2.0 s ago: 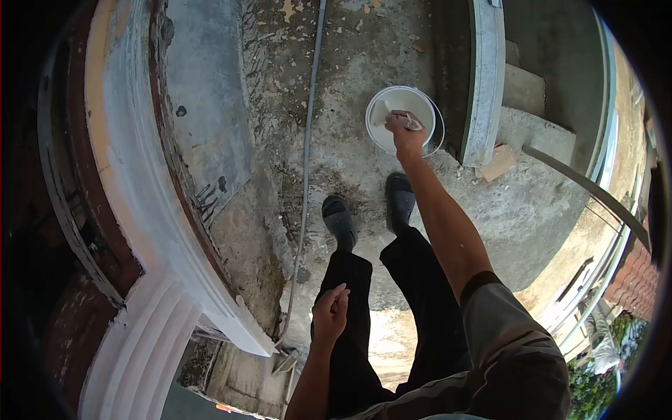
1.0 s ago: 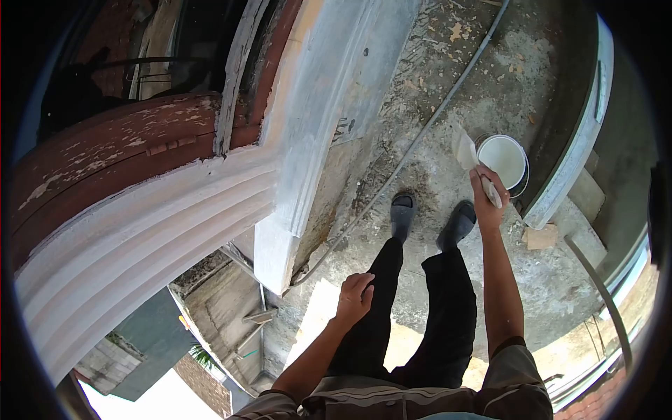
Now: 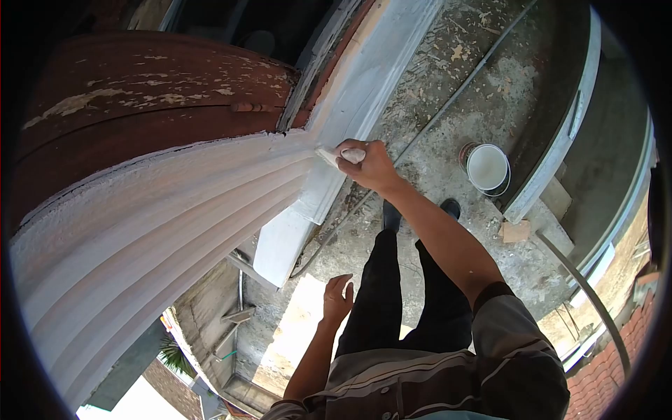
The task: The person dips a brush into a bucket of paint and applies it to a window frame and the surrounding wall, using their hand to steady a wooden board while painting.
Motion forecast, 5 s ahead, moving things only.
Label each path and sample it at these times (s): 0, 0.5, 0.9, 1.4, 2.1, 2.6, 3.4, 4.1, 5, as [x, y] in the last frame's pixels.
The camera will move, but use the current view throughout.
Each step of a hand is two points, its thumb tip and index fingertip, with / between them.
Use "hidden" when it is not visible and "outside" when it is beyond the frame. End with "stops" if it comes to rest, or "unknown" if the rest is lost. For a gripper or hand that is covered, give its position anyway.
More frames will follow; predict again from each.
white paintbrush: [337, 156] [377, 108] [360, 102] [352, 110] [343, 131] [360, 140] [342, 141] [353, 126] [353, 112]
right hand: [342, 163]/[341, 156] [380, 105]/[384, 101] [359, 105]/[364, 101] [347, 110]/[356, 107] [340, 134]/[347, 135] [358, 144]/[359, 134] [342, 149]/[340, 139] [349, 129]/[351, 124] [352, 111]/[356, 111]

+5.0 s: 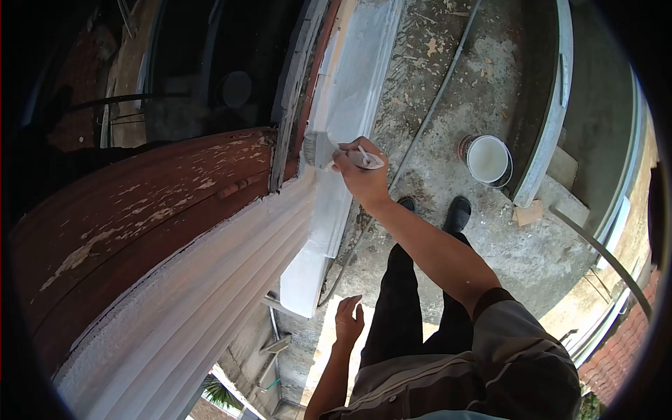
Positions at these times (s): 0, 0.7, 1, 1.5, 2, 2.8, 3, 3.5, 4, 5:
white paintbrush: [338, 154] [372, 81] [335, 163] [361, 65] [362, 82] [348, 103] [347, 165] [337, 182] [336, 194] [377, 149]
left hand: [359, 305]/[360, 296] [360, 304]/[361, 296] [364, 304]/[365, 296] [363, 308]/[364, 299] [365, 307]/[366, 299] [367, 308]/[368, 300] [365, 305]/[366, 297] [363, 309]/[364, 300] [365, 310]/[366, 302] [359, 321]/[360, 314]
right hand: [337, 154]/[341, 153] [368, 81]/[371, 82] [331, 169]/[337, 165] [357, 67]/[361, 65] [355, 92]/[360, 85] [345, 110]/[350, 104] [345, 171]/[349, 165] [338, 187]/[340, 183] [337, 187]/[339, 181] [379, 152]/[378, 146]

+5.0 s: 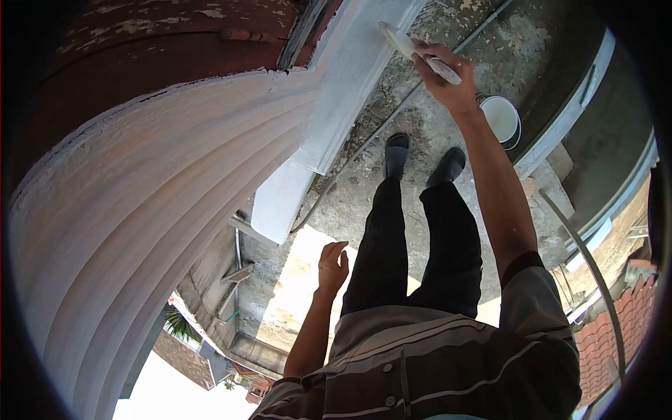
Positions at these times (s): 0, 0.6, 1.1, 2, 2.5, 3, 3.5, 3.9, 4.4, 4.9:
white paintbrush: [417, 55] [367, 137] [307, 195] [327, 168] [385, 120] [446, 79] [426, 70] [441, 40] [524, 135] [495, 112]
left hand: [344, 252]/[346, 243] [341, 264]/[343, 256] [347, 265]/[350, 257] [339, 261]/[342, 253] [384, 245]/[378, 233] [397, 240]/[381, 227] [402, 239]/[385, 220] [400, 240]/[383, 222] [406, 234]/[388, 213] [408, 233]/[390, 212]
right hand: [417, 59]/[419, 51] [371, 148]/[370, 140] [307, 212]/[305, 204] [338, 180]/[333, 170] [382, 142]/[385, 134] [436, 88]/[445, 84] [425, 78]/[425, 69] [430, 56]/[438, 50] [519, 137]/[522, 136] [492, 107]/[493, 108]

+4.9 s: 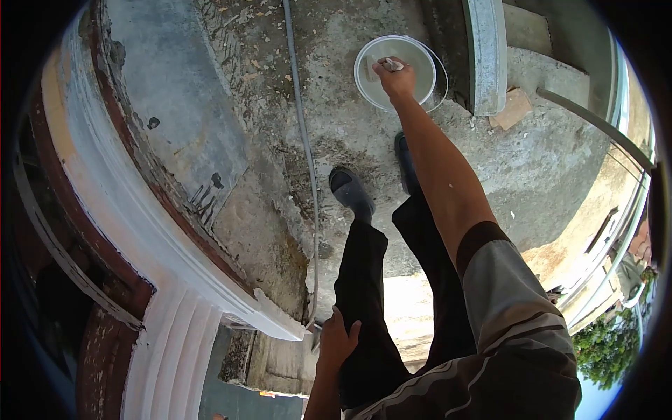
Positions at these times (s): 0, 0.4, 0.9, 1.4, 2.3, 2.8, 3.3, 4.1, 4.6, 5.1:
white paintbrush: [384, 66] [390, 69] [390, 70] [413, 73] hidden hidden hidden hidden hidden [50, 143]
left hand: [360, 324]/[334, 308] [361, 322]/[336, 307] [360, 321]/[335, 306] [368, 322]/[343, 305] [313, 290]/[274, 262] [310, 287]/[274, 258] [301, 280]/[265, 250] stops
right hand: [374, 66]/[379, 63] [381, 66]/[386, 65] [384, 67]/[387, 65] [420, 71]/[421, 68] unknown

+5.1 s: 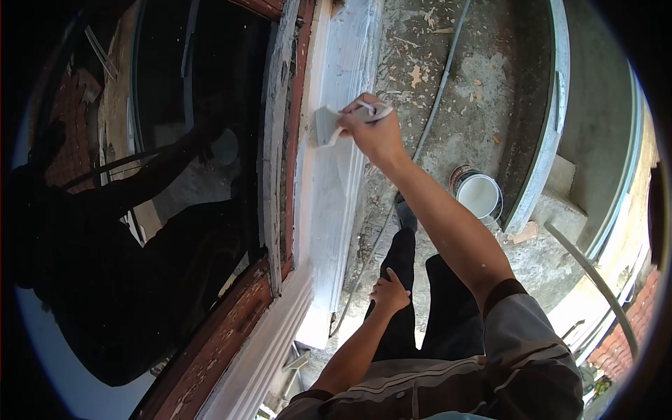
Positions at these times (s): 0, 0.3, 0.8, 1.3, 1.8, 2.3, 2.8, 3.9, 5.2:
white paintbrush: [348, 121] [343, 94] [339, 129] [322, 171] [332, 213] [326, 97] [370, 109] [389, 111] [323, 212]
right hand: [342, 120]/[345, 117] [335, 98]/[342, 97] [333, 138]/[343, 136] [318, 176]/[327, 173] [330, 212]/[339, 210] [320, 107]/[332, 104] [365, 108]/[372, 107] [385, 115]/[386, 109] [320, 214]/[325, 213]

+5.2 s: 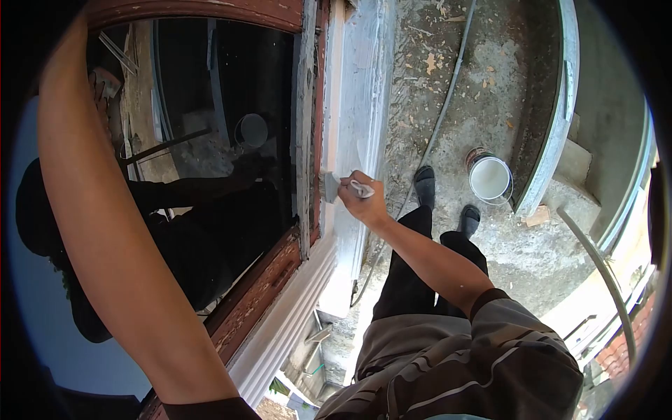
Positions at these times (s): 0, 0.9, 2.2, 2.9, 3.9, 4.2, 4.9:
white paintbrush: [344, 187] [355, 106] [376, 88] [375, 117] [392, 163] [438, 65] [399, 25]
right hand: [342, 189]/[346, 188] [351, 114]/[354, 105] [374, 97]/[370, 88] [382, 121]/[372, 114] [395, 177]/[392, 171] [433, 71]/[433, 64] [401, 23]/[396, 18]

